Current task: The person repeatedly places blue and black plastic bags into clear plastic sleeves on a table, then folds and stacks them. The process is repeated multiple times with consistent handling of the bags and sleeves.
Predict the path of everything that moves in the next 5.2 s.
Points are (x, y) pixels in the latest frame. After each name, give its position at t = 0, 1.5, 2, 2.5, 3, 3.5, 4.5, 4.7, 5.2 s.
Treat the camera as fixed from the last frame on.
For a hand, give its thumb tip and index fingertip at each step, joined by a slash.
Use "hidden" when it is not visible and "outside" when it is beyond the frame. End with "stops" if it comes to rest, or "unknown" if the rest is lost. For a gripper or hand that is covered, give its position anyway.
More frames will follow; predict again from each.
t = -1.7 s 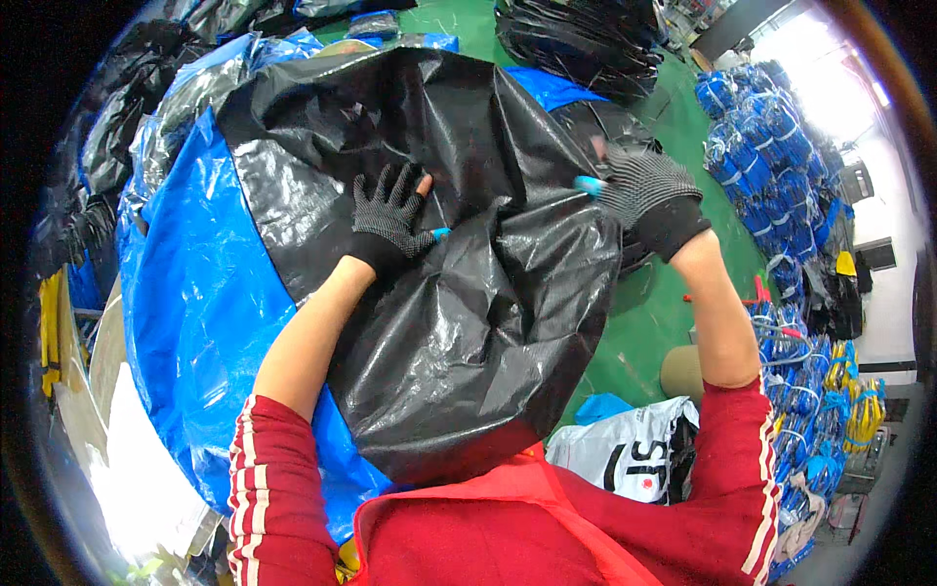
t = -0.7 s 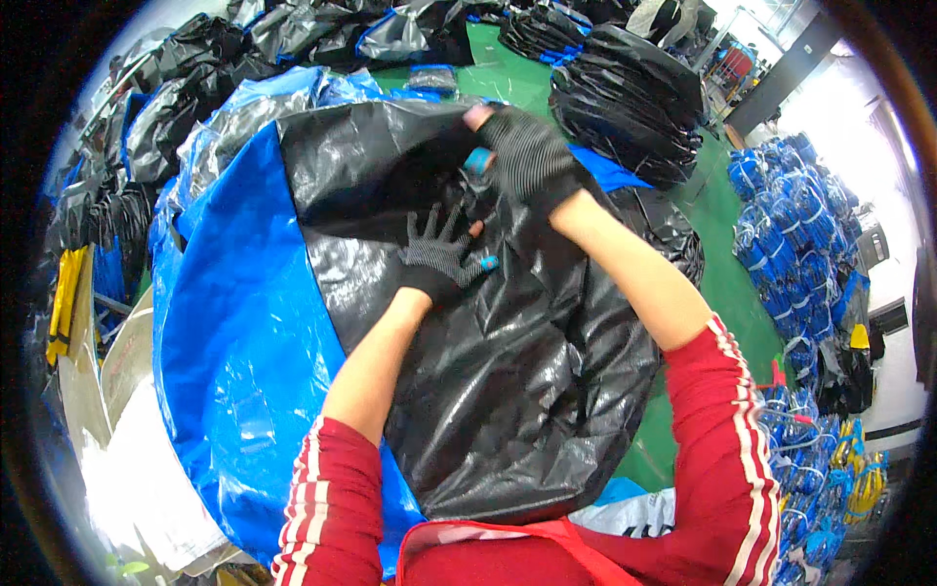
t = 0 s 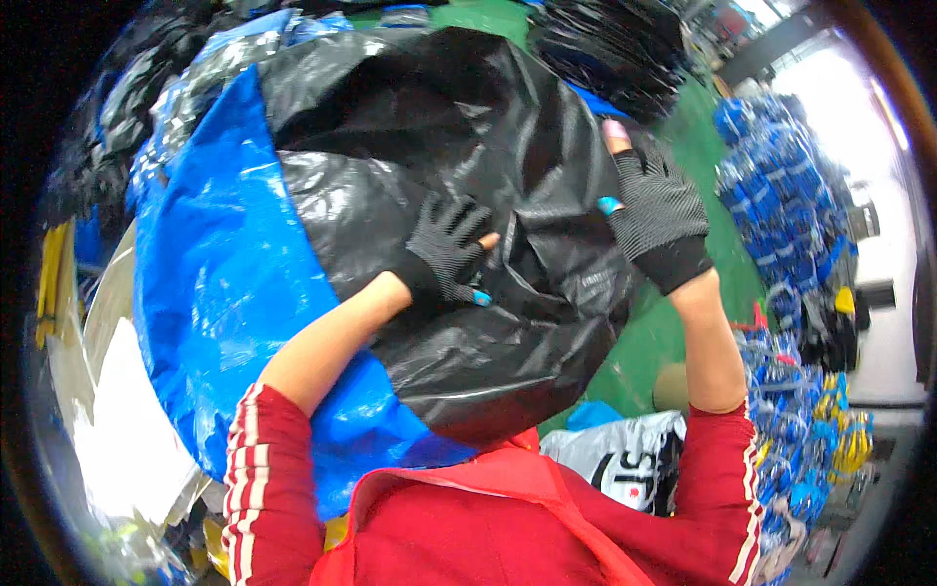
blue and black plastic bag: (373, 264) (300, 255) (296, 219) (334, 270) (278, 220) (314, 243) (328, 233) (339, 228) (368, 218)
left hand: (482, 299)/(493, 235) (195, 252)/(178, 226) (337, 271)/(329, 207) (311, 228)/(305, 188) (308, 242)/(284, 202) (315, 372)/(291, 339) (249, 312)/(216, 251) (329, 363)/(318, 312) (370, 237)/(365, 216)
right hand: (600, 201)/(600, 145) (377, 77)/(356, 60) (309, 18)/(314, 12) (439, 242)/(403, 221) (211, 22)/(205, 1) (492, 235)/(458, 226) (405, 141)/(399, 108) (423, 180)/(407, 135) (530, 119)/(554, 99)

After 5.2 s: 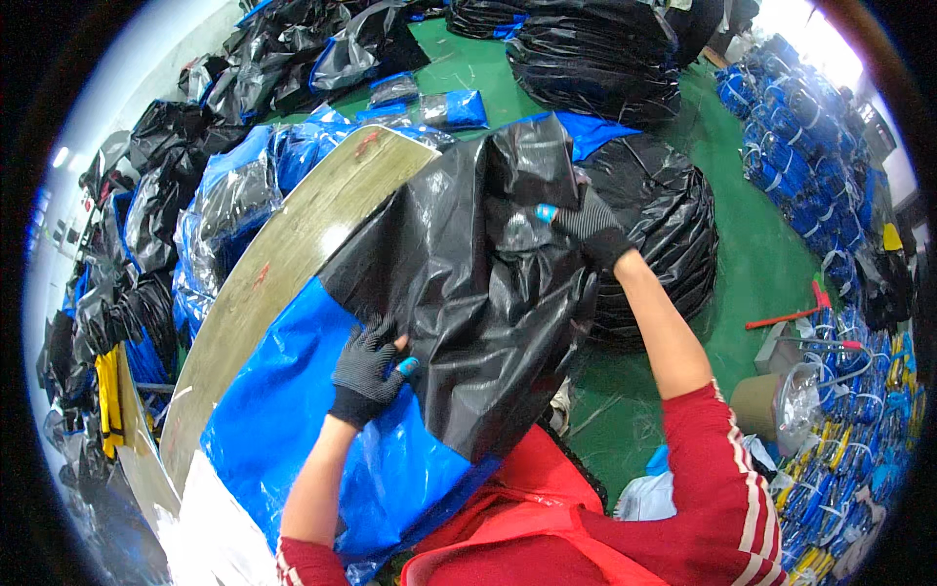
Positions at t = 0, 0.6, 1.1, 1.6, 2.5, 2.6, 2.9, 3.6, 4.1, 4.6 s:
blue and black plastic bag: (403, 352) (405, 383) (399, 401) (387, 413) (381, 416) (381, 415) (391, 411) (403, 394) (354, 436) (371, 449)
left hand: (411, 362)/(402, 339) (477, 311)/(472, 264) (512, 347)/(523, 315) (326, 520)/(328, 496) (253, 514)/(222, 509) (266, 490)/(237, 472) (408, 418)/(362, 366) (482, 367)/(421, 316) (435, 346)/(426, 316) (372, 427)/(350, 394)
right hand: (533, 205)/(552, 170) (519, 260)/(511, 234) (470, 281)/(479, 261) (468, 265)/(478, 248) (463, 265)/(484, 240) (459, 269)/(478, 240) (452, 309)/(443, 262) (580, 244)/(583, 230) (446, 411)/(416, 371) (393, 461)/(356, 413)

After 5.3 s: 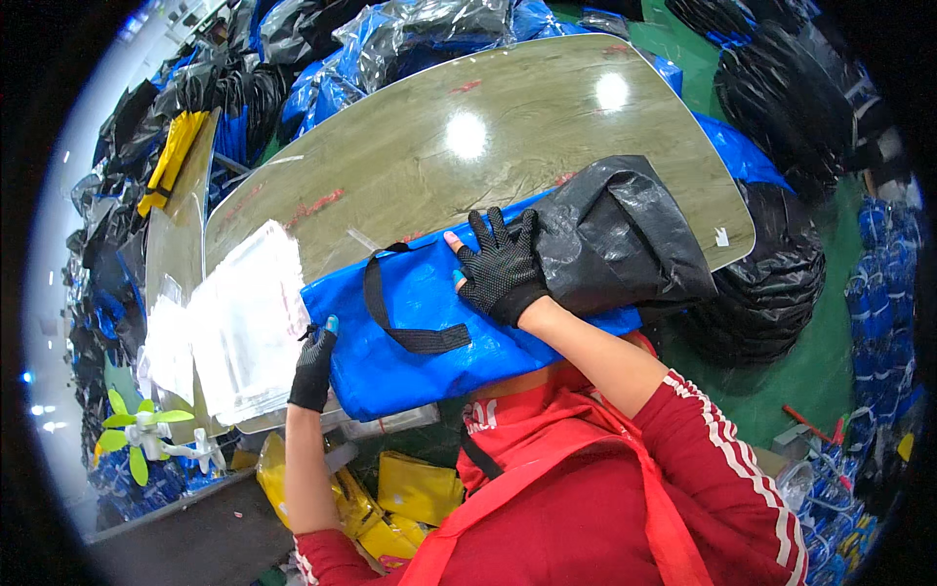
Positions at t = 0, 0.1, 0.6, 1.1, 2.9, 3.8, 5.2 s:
blue and black plastic bag: (498, 293) (498, 291) (577, 243) (606, 256) (640, 268) (517, 363) (512, 372)
clear plastic sleeve: (359, 293) (359, 293) (359, 293) (359, 293) (430, 267) (446, 244) (493, 263)
left hand: (323, 324)/(332, 319) (316, 320)/(318, 309) (535, 186)/(543, 177) (651, 217)/(647, 211) (525, 299)/(512, 260) (473, 296)/(469, 273) (441, 325)/(440, 314)
right hand: (461, 281)/(454, 235) (459, 277)/(452, 232) (506, 322)/(495, 292) (578, 357)/(572, 329) (706, 283)/(693, 266) (598, 324)/(591, 318) (610, 343)/(608, 329)

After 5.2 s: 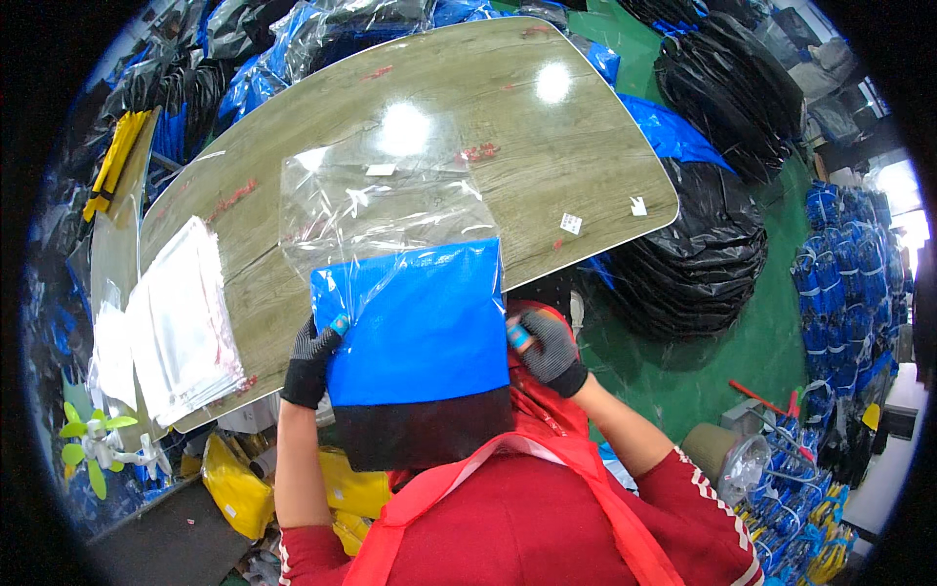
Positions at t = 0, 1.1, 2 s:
blue and black plastic bag: (414, 352) (461, 347) (490, 350)
clear plastic sleeve: (392, 242) (460, 238) (482, 251)
left hand: (343, 307)/(346, 297) (387, 299)/(377, 277) (393, 353)/(393, 339)
right hand: (514, 317)/(513, 303) (545, 324)/(543, 305) (550, 367)/(551, 342)

